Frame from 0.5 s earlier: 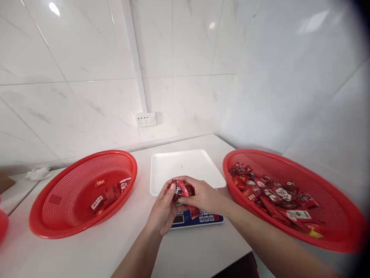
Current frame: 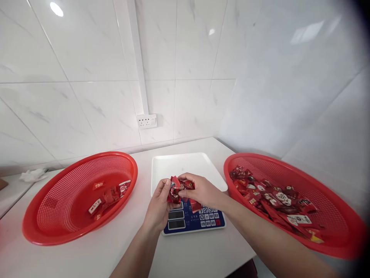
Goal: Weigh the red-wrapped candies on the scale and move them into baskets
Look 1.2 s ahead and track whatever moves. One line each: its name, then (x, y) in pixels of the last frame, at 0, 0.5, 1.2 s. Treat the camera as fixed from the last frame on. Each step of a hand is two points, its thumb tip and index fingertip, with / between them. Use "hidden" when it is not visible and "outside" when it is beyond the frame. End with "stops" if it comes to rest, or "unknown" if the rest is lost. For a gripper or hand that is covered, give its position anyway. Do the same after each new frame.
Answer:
handful of red-wrapped candies: (180, 190) (181, 186) (181, 182)
left hand: (171, 180)/(174, 183) (171, 178)/(175, 179) (174, 185)/(169, 174)
right hand: (180, 193)/(176, 183) (180, 183)/(177, 177) (182, 178)/(182, 175)

